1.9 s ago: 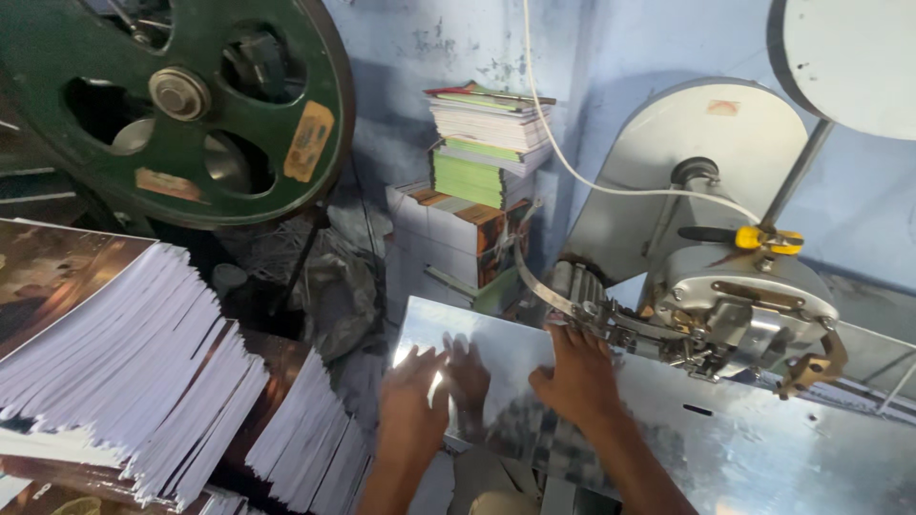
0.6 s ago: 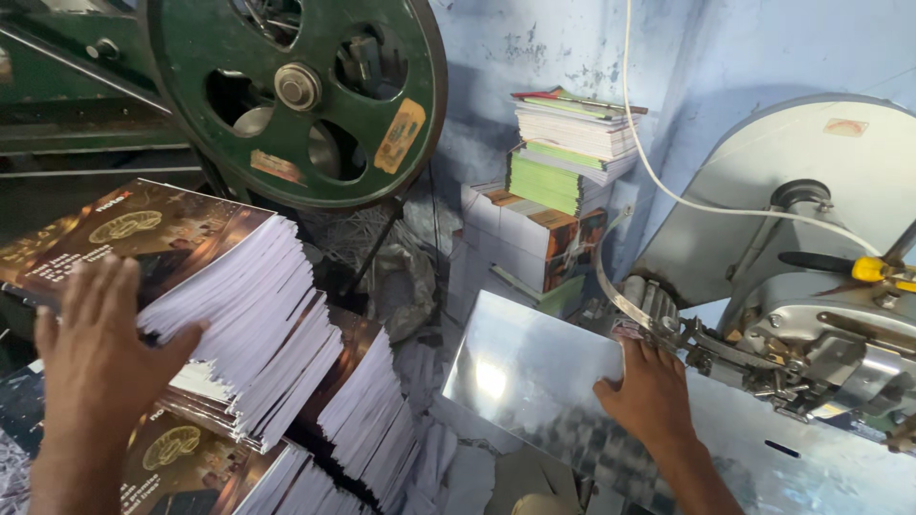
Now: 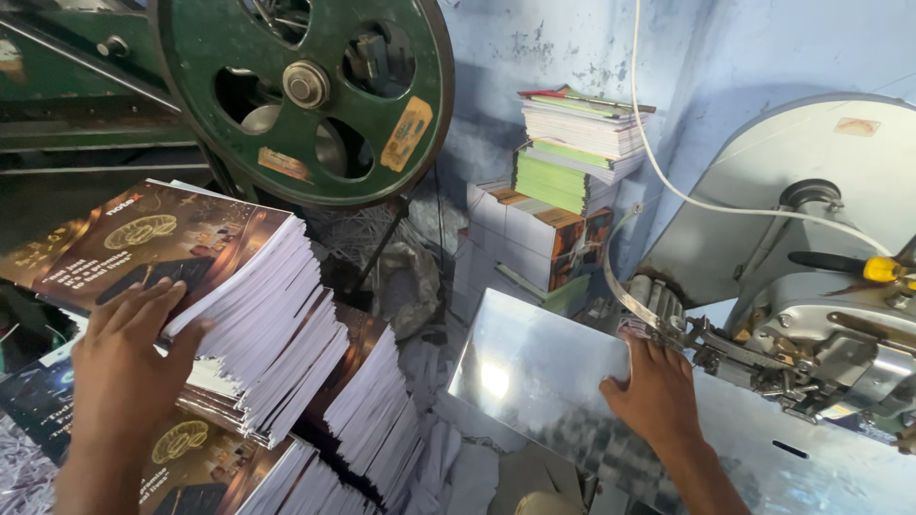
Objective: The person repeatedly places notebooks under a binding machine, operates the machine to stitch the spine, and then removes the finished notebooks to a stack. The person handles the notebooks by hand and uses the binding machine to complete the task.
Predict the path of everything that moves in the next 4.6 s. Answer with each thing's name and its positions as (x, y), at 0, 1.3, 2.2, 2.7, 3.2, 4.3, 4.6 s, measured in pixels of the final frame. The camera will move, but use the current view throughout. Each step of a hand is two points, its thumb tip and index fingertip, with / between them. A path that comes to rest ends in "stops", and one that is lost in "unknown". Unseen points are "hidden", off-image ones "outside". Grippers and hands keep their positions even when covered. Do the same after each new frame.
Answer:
brown noteX notebook with gold brain cover: (146, 255) (202, 290) (210, 298) (250, 308) (356, 314) (552, 379) (594, 391)
left hand: (205, 322)/(179, 289) (298, 366)/(293, 321) (314, 388)/(310, 336) (340, 398)/(332, 359) (341, 402)/(340, 353) (468, 406)/(471, 378) (528, 352)/(525, 302)
right hand: (607, 381)/(627, 331) (481, 381)/(478, 394) (353, 326)/(343, 336) (366, 344)/(361, 337) (458, 360)/(449, 341) (642, 432)/(633, 397) (679, 451)/(666, 408)

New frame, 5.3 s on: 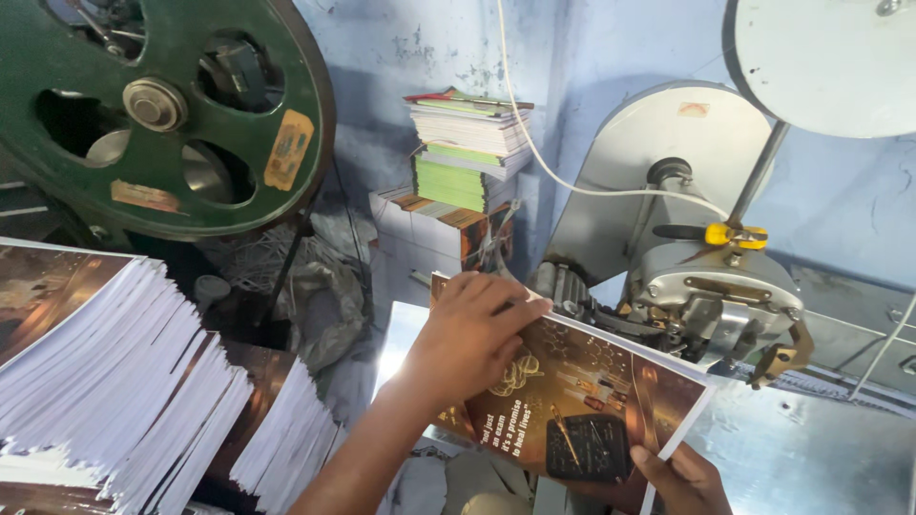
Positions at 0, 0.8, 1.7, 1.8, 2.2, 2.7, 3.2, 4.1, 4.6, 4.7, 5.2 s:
brown noteX notebook with gold brain cover: (558, 393) (579, 398) (573, 410) (572, 413) (550, 395) (496, 392) (399, 396) (352, 398) (348, 365) (358, 359) (391, 370)
left hand: (515, 344)/(545, 305) (540, 353)/(566, 328) (475, 357)/(460, 343) (465, 371)/(459, 346) (442, 416)/(455, 389) (399, 422)/(400, 411) (318, 453)/(321, 424) (245, 459)/(258, 426) (194, 434)/(243, 381) (234, 421)/(250, 380) (302, 336)/(308, 326)
right hand: (646, 458)/(644, 410) (656, 464)/(645, 433) (660, 464)/(650, 433) (660, 464)/(654, 430) (649, 444)/(639, 411) (612, 409)/(600, 374) (556, 439)/(542, 370) (464, 474)/(450, 449) (458, 432)/(445, 411) (463, 423)/(452, 402) (480, 376)/(472, 368)

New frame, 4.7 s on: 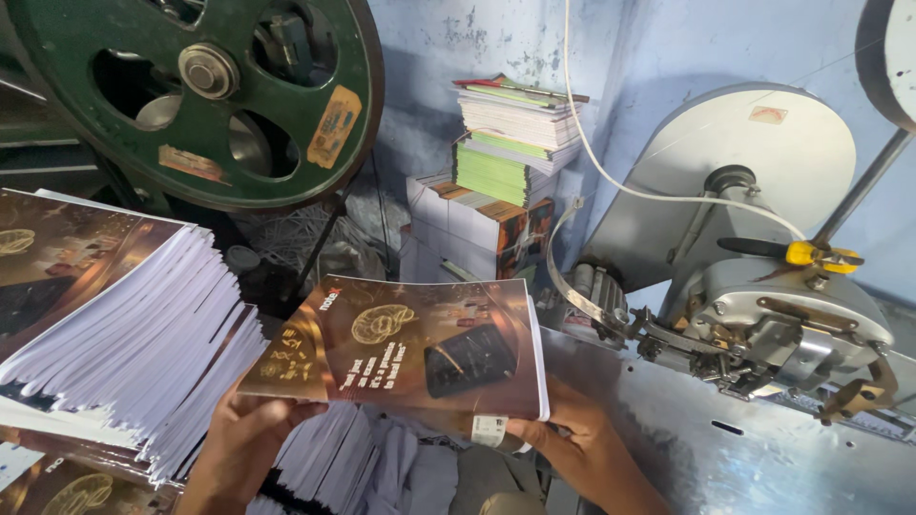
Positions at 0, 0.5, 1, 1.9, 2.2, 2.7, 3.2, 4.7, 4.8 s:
brown noteX notebook with gold brain cover: (408, 351) (435, 364) (456, 372) (507, 390) (528, 402) (568, 415) (605, 425) (649, 435) (647, 435)
left hand: (282, 400)/(296, 360) (348, 321)/(354, 311) (405, 297)/(379, 285) (462, 314)/(427, 304) (480, 323)/(439, 319) (526, 336)/(484, 335) (558, 344)/(517, 341) (596, 354)/(552, 344) (596, 354)/(552, 340)
right hand: (515, 427)/(503, 404) (526, 379)/(516, 369) (549, 360)/(541, 353) (583, 370)/(603, 412) (607, 379)/(624, 419) (661, 396)/(679, 417) (700, 406)/(718, 436) (750, 428)/(773, 387) (749, 429)/(773, 388)

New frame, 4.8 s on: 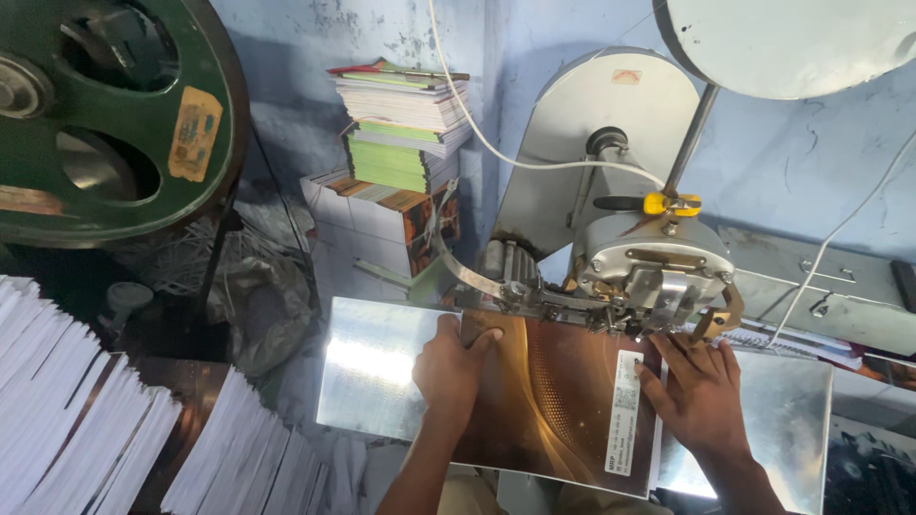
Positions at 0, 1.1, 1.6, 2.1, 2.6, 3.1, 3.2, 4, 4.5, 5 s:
brown noteX notebook with gold brain cover: (555, 403) (578, 408) (596, 412) (617, 413) (625, 414) (635, 416) (636, 417) (664, 419) (677, 420) (695, 422)
left hand: (498, 334)/(456, 328) (509, 355)/(494, 325) (532, 360)/(515, 329) (552, 358)/(533, 327) (559, 360)/(542, 329) (565, 364)/(547, 332) (567, 364)/(549, 331) (575, 377)/(571, 336) (591, 381)/(589, 345) (604, 380)/(601, 346)
right hand: (643, 377)/(659, 334) (658, 377)/(673, 333) (647, 380)/(658, 335) (669, 378)/(676, 331) (676, 378)/(683, 332) (670, 376)/(688, 332) (669, 377)/(685, 332) (644, 365)/(651, 340) (654, 366)/(668, 332) (667, 366)/(689, 347)

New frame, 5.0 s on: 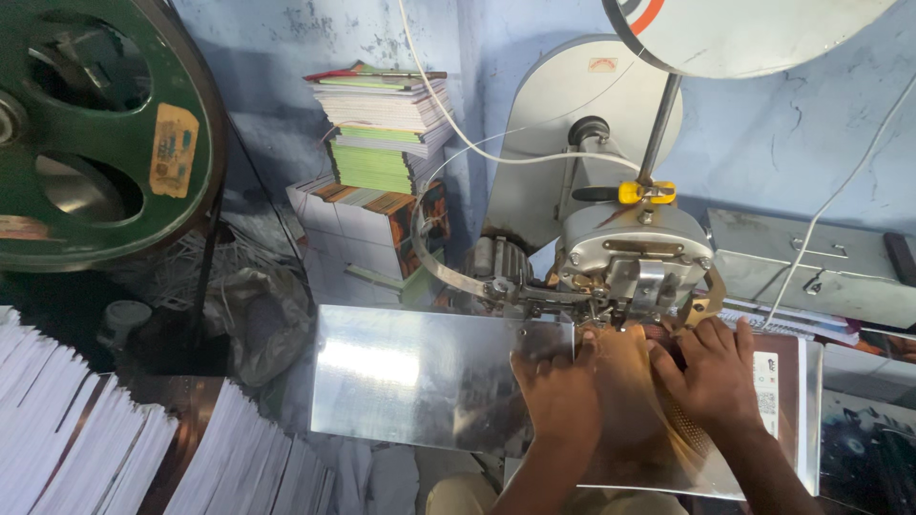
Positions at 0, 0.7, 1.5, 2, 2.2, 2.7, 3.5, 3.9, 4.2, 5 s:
brown noteX notebook with gold brain cover: (684, 409) (685, 410) (695, 414) (704, 411) (709, 414) (742, 416) (788, 412) (818, 407) (860, 387) (898, 310)
left hand: (592, 371)/(588, 336) (591, 371)/(588, 336) (603, 386)/(597, 340) (610, 393)/(601, 338) (618, 401)/(595, 336) (638, 426)/(584, 339) stops
right hand: (654, 354)/(677, 332) (656, 350)/(679, 330) (693, 377)/(699, 326) (722, 386)/(709, 320) (734, 387)/(713, 318) (755, 385)/(759, 364) (815, 370)/(820, 341) (866, 373)/(873, 360) outside outside

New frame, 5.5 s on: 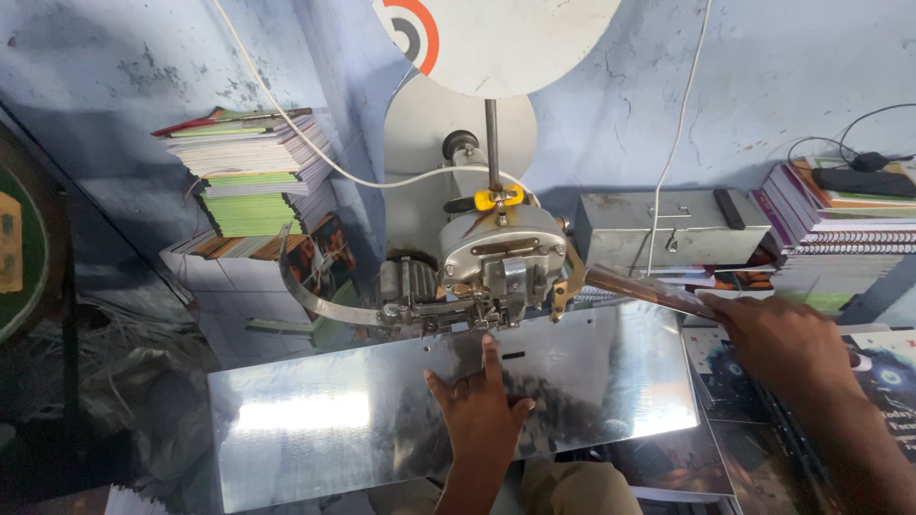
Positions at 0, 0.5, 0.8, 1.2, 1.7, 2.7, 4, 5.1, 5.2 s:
brown noteX notebook with gold brain cover: (694, 308) (693, 321) (700, 322) (696, 324) (699, 324) (691, 327) (686, 333) (803, 344) (833, 358)
left hand: (532, 406)/(482, 339) (529, 406)/(482, 337) (530, 406)/(481, 340) (555, 392)/(543, 377) (599, 331)/(611, 347) (602, 320)/(616, 339) (610, 320)/(626, 339) (612, 328)/(624, 351) (614, 328)/(627, 350)
right hand: (729, 321)/(715, 301) (688, 356)/(648, 302) (664, 362)/(626, 302) (642, 356)/(627, 303) (621, 352)/(627, 304) (635, 380)/(630, 319) (712, 410)/(771, 417) (832, 441)/(820, 432) (852, 457)/(846, 442)

